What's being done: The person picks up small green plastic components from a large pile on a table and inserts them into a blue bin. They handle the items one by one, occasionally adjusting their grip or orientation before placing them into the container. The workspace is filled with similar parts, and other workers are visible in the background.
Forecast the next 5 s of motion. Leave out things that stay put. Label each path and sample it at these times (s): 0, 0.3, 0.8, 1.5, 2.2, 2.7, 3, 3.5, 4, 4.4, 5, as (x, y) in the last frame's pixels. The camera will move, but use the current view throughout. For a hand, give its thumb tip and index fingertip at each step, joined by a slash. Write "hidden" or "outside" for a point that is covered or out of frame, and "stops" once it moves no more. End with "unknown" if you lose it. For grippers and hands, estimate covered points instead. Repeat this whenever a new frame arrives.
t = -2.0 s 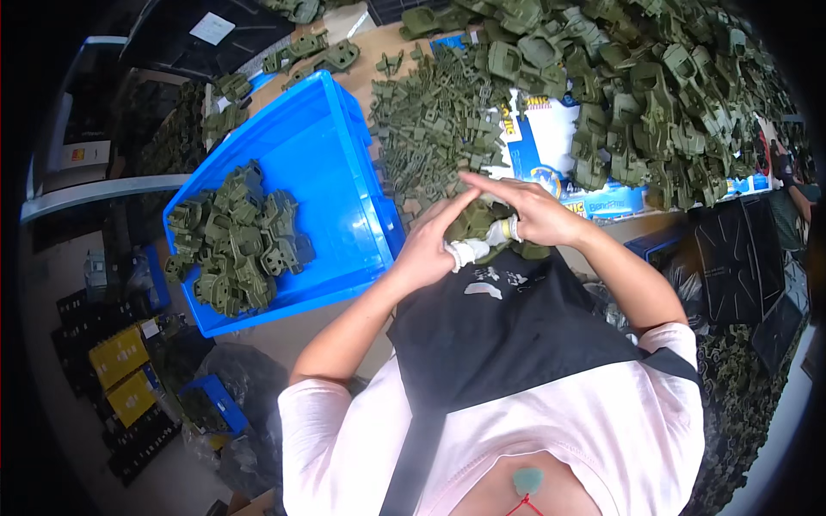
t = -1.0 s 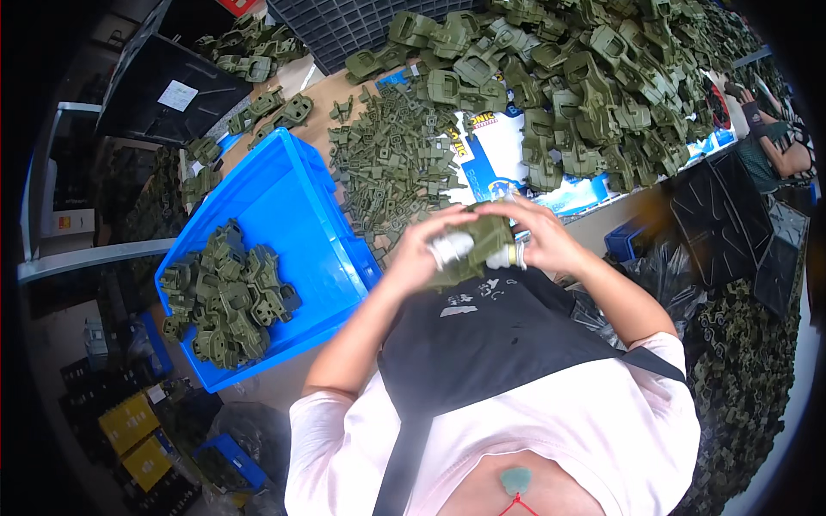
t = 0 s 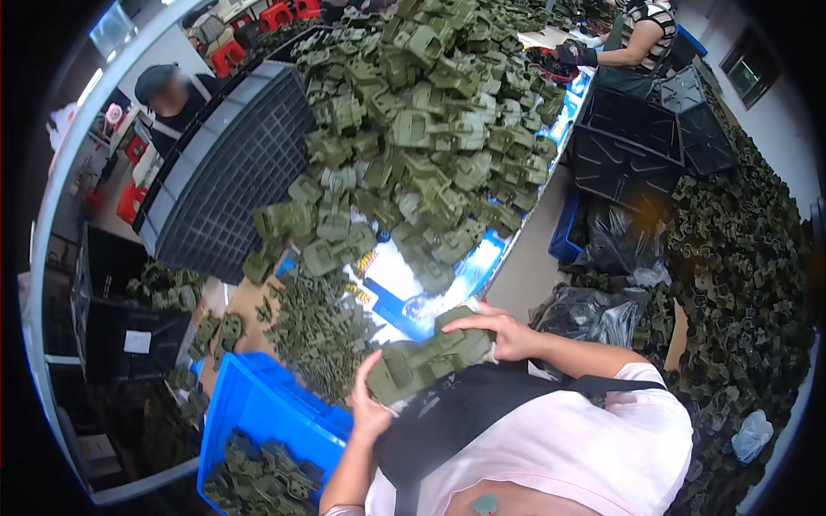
green plastic toy vehicle body: (429, 357) (535, 100) hidden hidden hidden hidden hidden hidden hidden hidden hidden
green plastic toy chassis shell: hidden hidden hidden hidden hidden hidden (236, 457) (291, 376) (298, 410) (325, 416) (351, 402)
green plastic toy body shell: hidden hidden hidden hidden hidden hidden hidden (332, 391) (324, 351) (316, 363) (316, 363)
left hand: (414, 393)/(378, 354) (385, 279)/(329, 253) (336, 348)/(306, 341) (326, 367)/(312, 343) (292, 409)/(282, 371) (265, 456)/(235, 462) (251, 460)/(228, 466) (298, 416)/(246, 404) (336, 417)/(287, 408) (302, 421)/(321, 397) (329, 393)/(338, 379)
right hand: (481, 349)/(447, 328) (562, 128)/(570, 111) (513, 12)/(508, 1) (348, 410)/(296, 390) (278, 421)/(251, 369) (321, 373)/(301, 349) (318, 382)/(295, 373) (355, 391)/(319, 367) (368, 370)/(340, 327) (368, 277)/(364, 262) (429, 370)/(407, 376)

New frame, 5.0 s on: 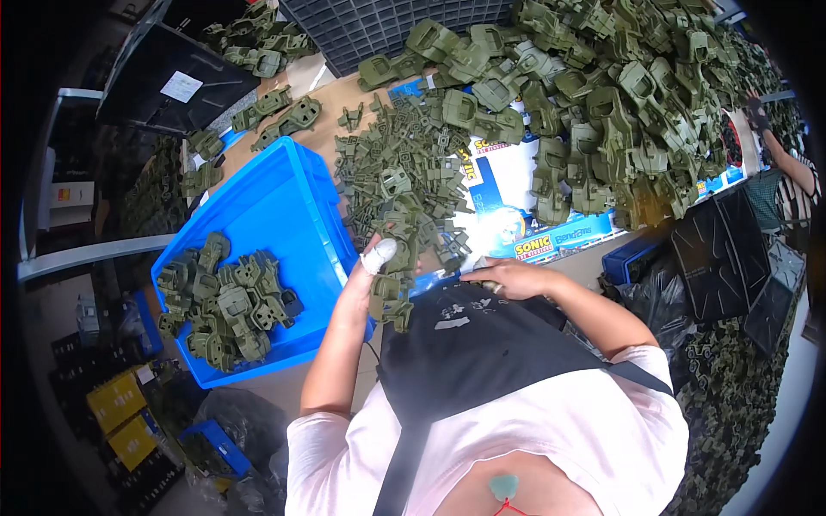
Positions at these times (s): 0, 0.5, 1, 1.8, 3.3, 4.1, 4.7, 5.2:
green plastic toy chassis shell: (398, 264) (407, 282) (412, 283) (376, 266) (339, 256) (384, 249) (463, 309) (465, 304)
green plastic toy body shell: (405, 200) (405, 200) (405, 200) (405, 200) (400, 200) (386, 239) (464, 306) (465, 302)
left hand: (385, 242)/(399, 233) (415, 268)/(421, 241) (430, 284)/(426, 246) (359, 251)/(380, 237) (322, 250)/(329, 230) (402, 246)/(369, 218) (435, 310)/(464, 259) (444, 317)/(456, 252)
right hand: (491, 286)/(466, 275) (465, 256)/(441, 243) (461, 260)/(447, 250) (474, 169)/(464, 154) (430, 255)/(409, 204) (444, 271)/(438, 220) (497, 296)/(470, 264) (495, 301)/(477, 267)

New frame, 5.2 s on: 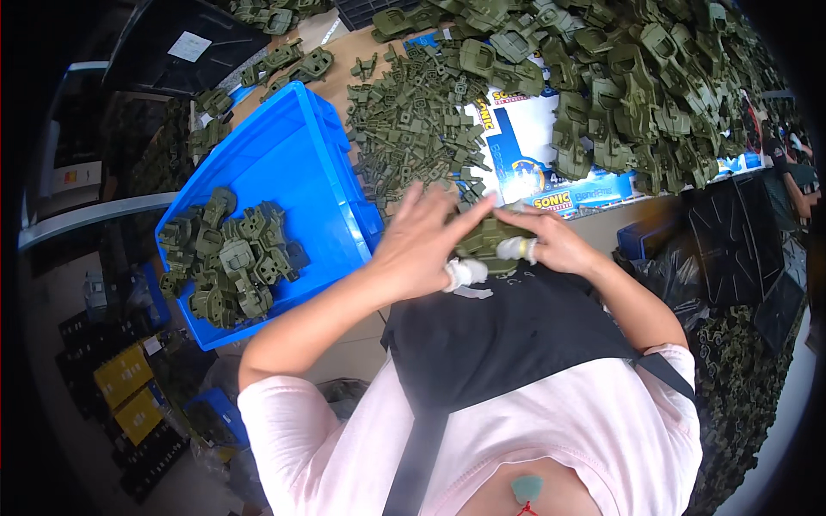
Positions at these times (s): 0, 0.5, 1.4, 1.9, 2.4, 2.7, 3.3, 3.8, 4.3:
green plastic toy chassis shell: (483, 249) (473, 244) (510, 230) (661, 185) (762, 100) hidden hidden hidden hidden
green plastic toy body shell: (485, 240) (480, 236) (527, 225) (678, 183) (770, 100) hidden hidden hidden hidden
green plastic toy chassis shell: hidden hidden hidden hidden hidden hidden hidden (276, 234) (367, 202)
left hand: (459, 263)/(475, 189) (451, 269)/(450, 204) (500, 233)/(504, 168) (616, 196)/(620, 127) (703, 99)/(673, 15) (568, 92)/(545, 44) (319, 226)/(275, 222) (293, 245)/(268, 248) (395, 232)/(352, 195)
right hand: (515, 249)/(496, 212) (457, 270)/(431, 205) (548, 234)/(532, 166) (689, 226)/(703, 185) (767, 143)/(776, 133) (753, 86)/(762, 87) (730, 105)/(725, 87) (516, 217)/(476, 206) (447, 206)/(429, 148)

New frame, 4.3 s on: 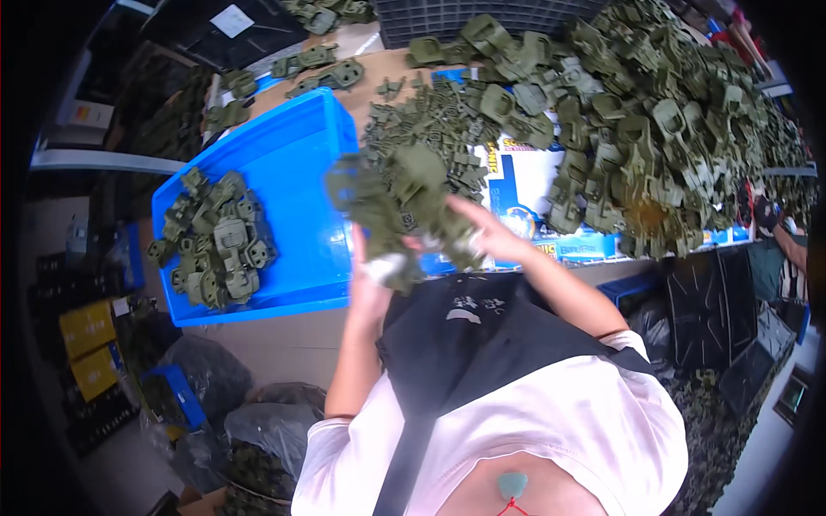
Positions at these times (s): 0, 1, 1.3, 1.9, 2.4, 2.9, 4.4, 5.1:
green plastic toy chassis shell: (372, 219) (395, 249) (397, 252) (424, 266) (426, 271) (410, 239) (354, 209) (408, 204)
green plastic toy body shell: (436, 206) (425, 158) (425, 158) (425, 158) (425, 158) (425, 158) (429, 143) (418, 192)
left hand: (392, 253)/(359, 209) (397, 221)/(396, 198) (400, 222)/(405, 204) (447, 266)/(450, 227) (444, 281)/(447, 240) (407, 210)/(408, 197) (354, 199)/(332, 175) (423, 198)/(405, 168)
right hand: (444, 240)/(439, 182) (482, 242)/(478, 227) (482, 228)/(478, 215) (489, 253)/(470, 237) (483, 260)/(462, 245) (507, 178)/(505, 165) (431, 187)/(442, 144) (462, 244)/(459, 202)

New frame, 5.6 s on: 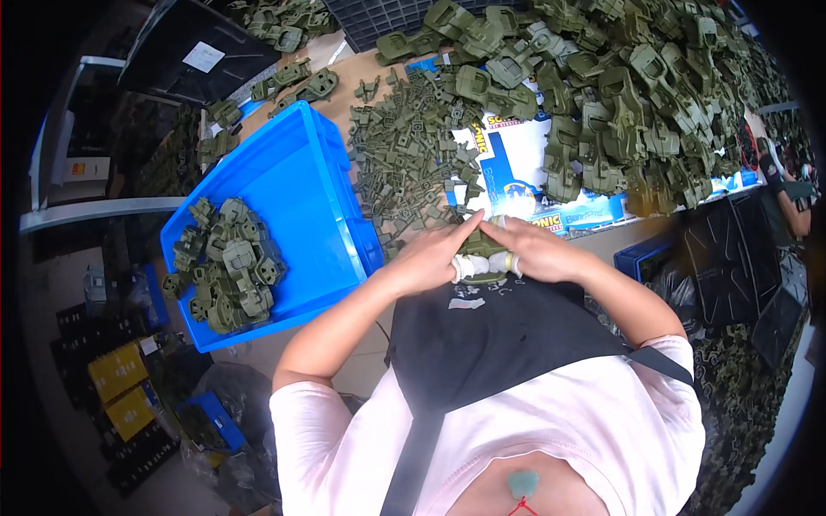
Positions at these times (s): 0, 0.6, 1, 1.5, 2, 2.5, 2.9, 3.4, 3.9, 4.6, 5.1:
green plastic toy chassis shell: (479, 258) (478, 271) (477, 270) (478, 270) (468, 243) (502, 253) (634, 207) (704, 189) (757, 165) hidden hidden
green plastic toy body shell: (480, 248) (483, 263) (481, 261) (483, 262) (474, 235) (512, 254) (643, 204) (713, 188) (765, 164) hidden hidden
left hand: (471, 274)/(478, 214) (457, 270)/(489, 231) (460, 272)/(492, 233) (457, 270)/(489, 233) (446, 271)/(445, 212) (483, 265)/(501, 219) (631, 190)/(607, 128) (682, 209)/(670, 112) (691, 149)/(678, 70) (317, 258)/(290, 252) (234, 266)/(211, 264)
right hand: (517, 261)/(487, 224) (510, 270)/(489, 241) (508, 270)/(487, 238) (503, 272)/(486, 240) (497, 256)/(503, 200) (522, 262)/(501, 215) (645, 222)/(677, 169) (712, 230)/(734, 194) (761, 200)/(763, 192) (754, 113)/(751, 95) (547, 177)/(523, 146)

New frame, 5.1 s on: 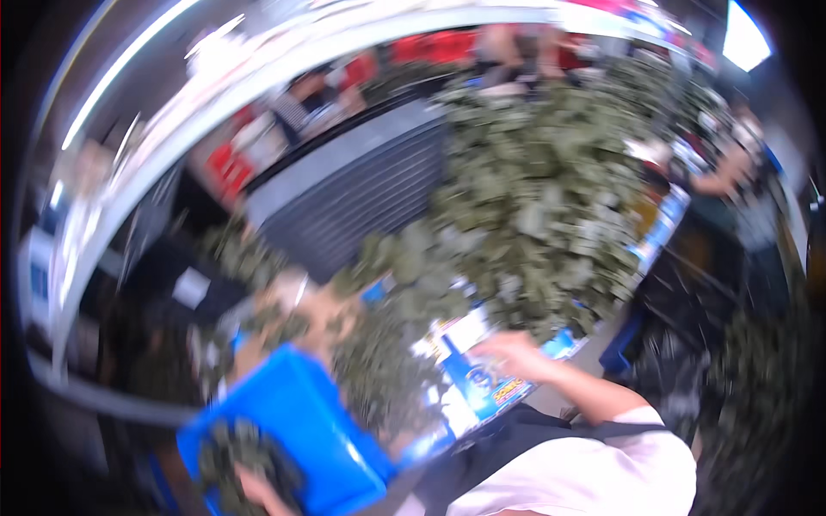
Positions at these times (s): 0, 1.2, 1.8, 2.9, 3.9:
green plastic toy chassis shell: hidden (370, 423) (394, 432) (447, 435) (398, 438)
green plastic toy body shell: hidden (451, 374) (468, 344) stops
left hand: (256, 467)/(234, 463) (389, 437)/(356, 420) (378, 426)/(379, 411) (458, 429)/(453, 408) (384, 420)/(398, 412)
right hand: (497, 366)/(471, 352) (485, 403)/(462, 372) (462, 390)/(451, 389) (489, 408)/(471, 406) (460, 375)/(447, 370)

